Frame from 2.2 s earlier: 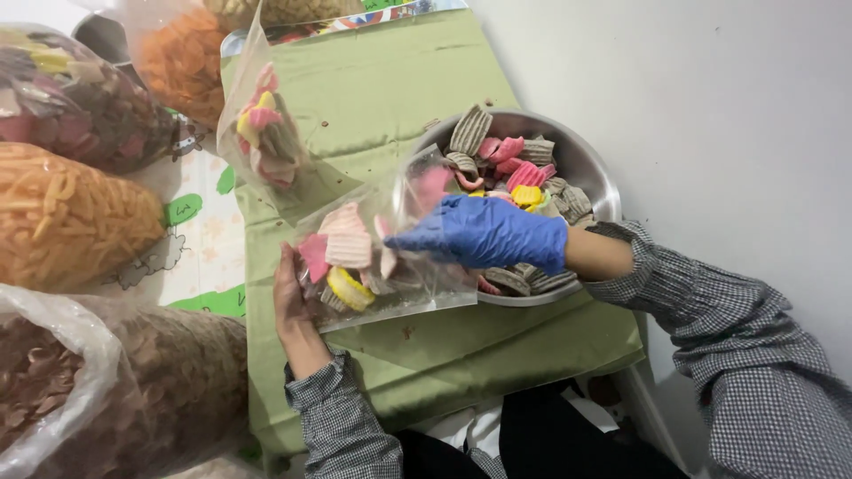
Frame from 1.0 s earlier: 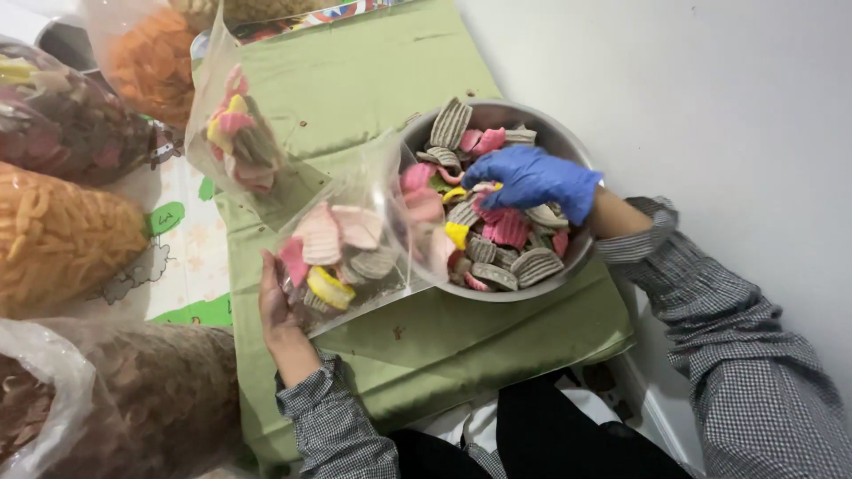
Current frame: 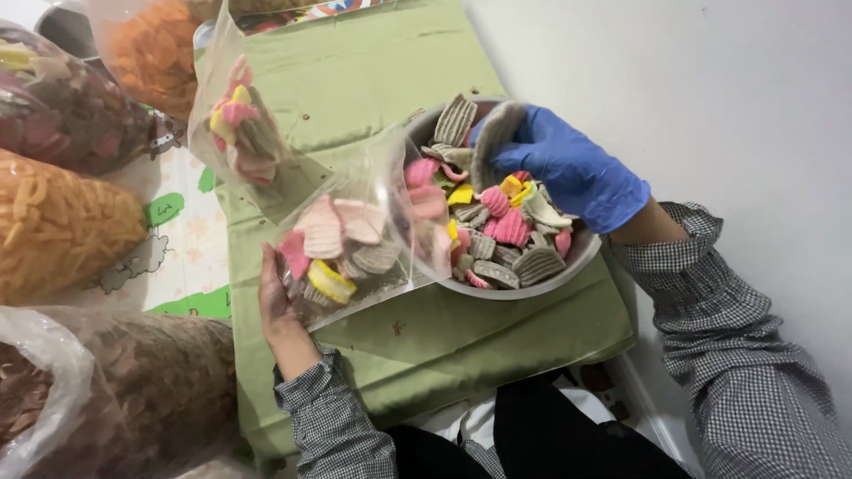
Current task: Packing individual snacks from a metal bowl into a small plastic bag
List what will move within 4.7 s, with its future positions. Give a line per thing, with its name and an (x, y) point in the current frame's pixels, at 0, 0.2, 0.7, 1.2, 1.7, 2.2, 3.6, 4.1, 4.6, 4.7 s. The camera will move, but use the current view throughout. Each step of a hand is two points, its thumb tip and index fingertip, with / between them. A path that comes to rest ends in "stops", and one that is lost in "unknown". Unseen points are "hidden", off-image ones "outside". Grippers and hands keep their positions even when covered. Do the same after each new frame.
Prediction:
large gray ridged snack: (493, 140) (438, 182) (429, 218) (376, 234) (366, 226) (368, 228) (365, 233) (364, 229) hidden hidden
gray and pale yellow snack pieces: hidden hidden hidden hidden hidden hidden (371, 195) (366, 193) (363, 201) (360, 216)
right hand: (474, 168)/(465, 137) (443, 209)/(432, 167) (426, 209)/(420, 202) (427, 207)/(389, 213) (483, 232)/(449, 204) (465, 208)/(452, 188) (374, 220)/(369, 197) (373, 208)/(378, 214) (374, 191)/(375, 189) (373, 203)/(364, 195)

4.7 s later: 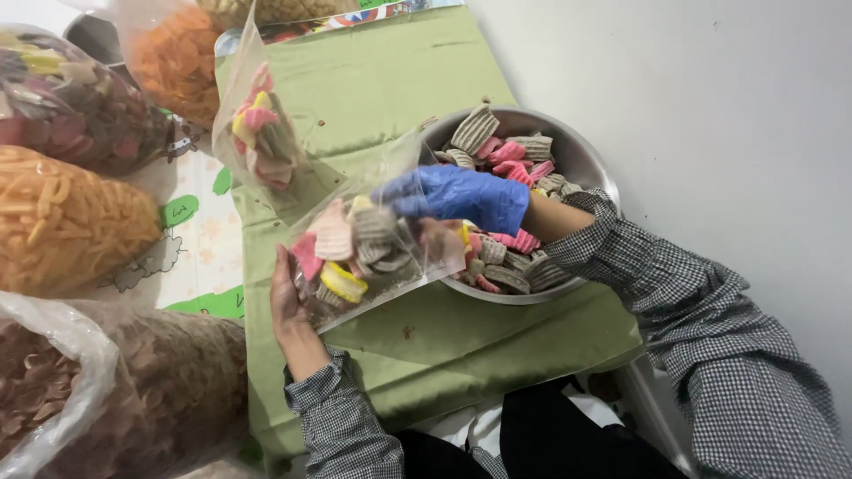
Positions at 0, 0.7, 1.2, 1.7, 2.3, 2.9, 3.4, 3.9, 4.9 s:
bright pink ridged snack: hidden hidden hidden (457, 175) (397, 217) (402, 221) stops
right hand: (386, 207)/(377, 199) (454, 199)/(447, 174) (482, 212)/(471, 195) (457, 167)/(456, 145) (409, 198)/(389, 187) (472, 188)/(467, 176) (476, 205)/(472, 194) (474, 207)/(472, 191) (476, 193)/(476, 189)

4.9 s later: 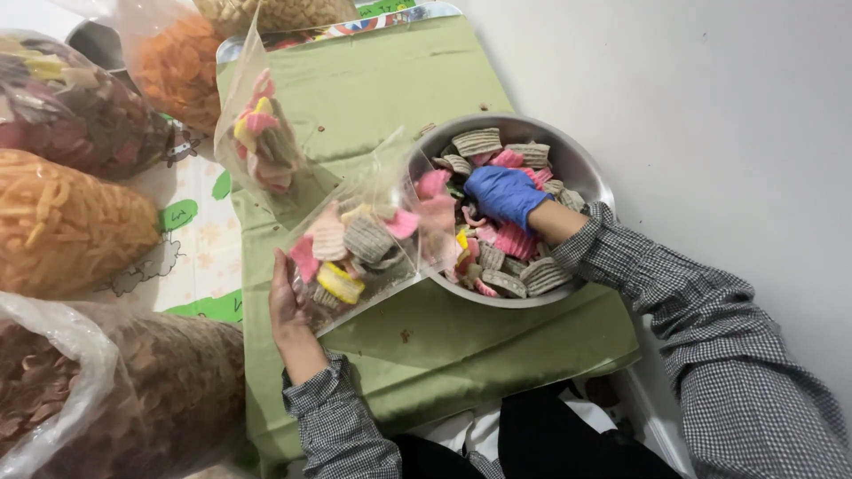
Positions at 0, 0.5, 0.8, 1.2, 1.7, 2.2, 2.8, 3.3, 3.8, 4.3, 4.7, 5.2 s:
small clear zip bag: (363, 238) (363, 238) (362, 238) (365, 238) (363, 237) (364, 239) (367, 233) (363, 223) (389, 263) (395, 298) (405, 314) (409, 342)
bright pink ridged snack: (402, 224) (403, 223) (399, 223) (399, 223) (395, 223) (395, 225) (404, 218) (403, 227) (402, 237) (397, 288) (409, 311) (413, 334)
small gray ridged snack: hidden (478, 172) (426, 209) (418, 224) (414, 225) (415, 226) (423, 219) (413, 210) hidden hidden hidden hidden
left hand: (278, 234)/(305, 243) (278, 236)/(308, 244) (280, 233)/(308, 244) (283, 245)/(307, 255) (296, 248)/(319, 256) (287, 240)/(311, 248) (280, 230)/(311, 236) (272, 243)/(302, 231) (338, 320)/(325, 316) (350, 339)/(282, 283) (366, 337)/(365, 331) (360, 335)/(366, 329)
right hand: (474, 197)/(474, 194) (474, 179)/(468, 166) (443, 195)/(423, 170) (483, 46)/(482, 50) (527, 235)/(520, 209) (540, 211)/(549, 198) (506, 198)/(503, 184) (481, 244)/(504, 161) (479, 301)/(464, 273) (447, 309)/(441, 252) (444, 298)/(435, 281) (488, 333)/(484, 282)

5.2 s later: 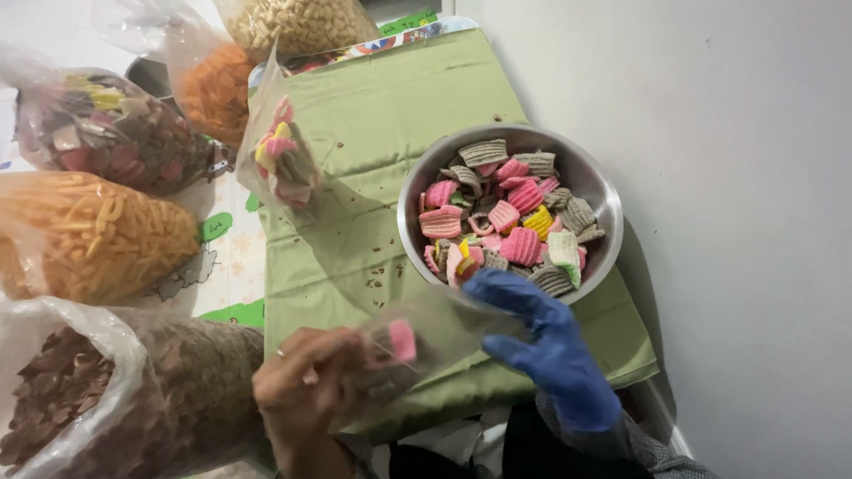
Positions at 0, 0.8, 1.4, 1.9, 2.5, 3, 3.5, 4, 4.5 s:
small clear zip bag: (397, 349) (373, 367) (372, 348) (381, 355) (379, 345) stops
bright pink ridged snack: (401, 341) (414, 356) (413, 330) hidden hidden hidden hidden hidden hidden
left hand: (350, 341)/(355, 335) (412, 315)/(414, 309) (416, 299)/(410, 295) (416, 299)/(413, 300) (412, 296)/(405, 296) (412, 297)/(408, 297) (410, 292)/(412, 290) (414, 292)/(414, 293) (414, 285)/(413, 287)
right hand: (471, 342)/(467, 291) (411, 344)/(415, 330) (411, 313)/(413, 301) (412, 334)/(419, 320) (406, 314)/(411, 311) (410, 316)/(415, 313) (413, 310)/(419, 306) stops

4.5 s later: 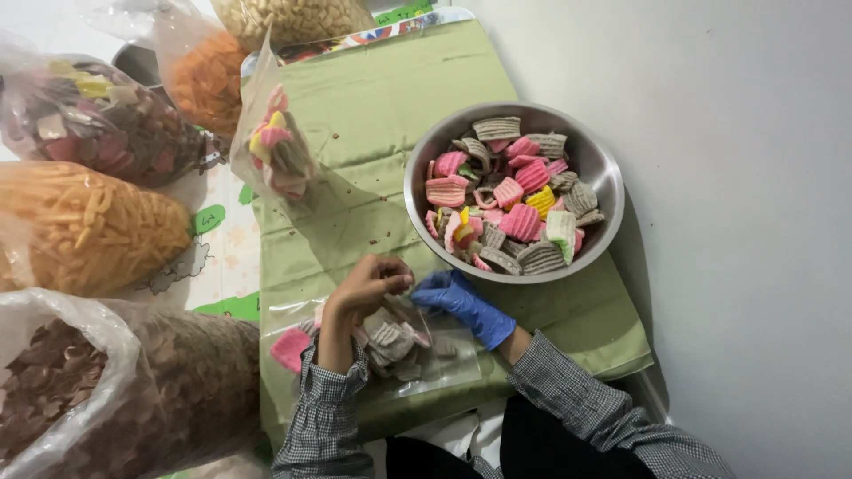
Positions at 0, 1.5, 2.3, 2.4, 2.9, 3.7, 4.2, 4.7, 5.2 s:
small clear zip bag: (378, 343) (350, 313) (327, 311) (342, 311) (346, 327) (369, 334) (368, 316) (372, 324) (376, 330)
bright pink ridged snack: hidden (412, 324) (340, 308) (357, 302) (355, 311) (390, 319) hidden hidden hidden
left hand: (411, 281)/(410, 282) (393, 275)/(384, 277) (272, 322)/(246, 350) (287, 314)/(284, 331) (274, 305)/(284, 307) (361, 335)/(348, 300) (357, 292)/(352, 292) (374, 305)/(369, 300) (365, 319)/(369, 309)
right hand: (407, 302)/(415, 297) (404, 325)/(405, 300) (395, 324)/(392, 249) (390, 321)/(384, 266) (412, 294)/(411, 289) (410, 321)/(401, 292) (382, 300)/(375, 285) (384, 307)/(393, 309) (387, 312)/(394, 311)

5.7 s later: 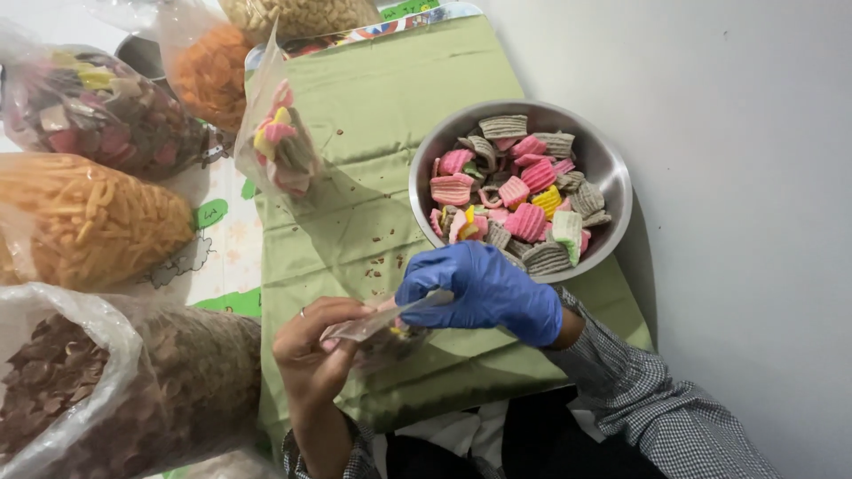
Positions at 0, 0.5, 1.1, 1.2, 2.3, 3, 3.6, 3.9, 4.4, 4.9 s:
small clear zip bag: (383, 330) (385, 338) (394, 337) (394, 337) (400, 332) (394, 345) stops
left hand: (363, 320)/(368, 313) (373, 335)/(361, 328) (406, 342)/(401, 327) (403, 341)/(401, 330) (386, 327)/(393, 318) (391, 351)/(387, 332) (399, 351)/(393, 334) (381, 347)/(375, 331) (387, 356)/(377, 337) (374, 346)/(375, 337)
right hand: (401, 315)/(405, 307) (403, 324)/(405, 320) (411, 343)/(438, 329) (409, 344)/(435, 332) (432, 315)/(435, 308) (409, 325)/(418, 325) (422, 324)/(416, 323) (439, 319)/(436, 315) (446, 317)/(440, 316) (467, 309)/(452, 312)

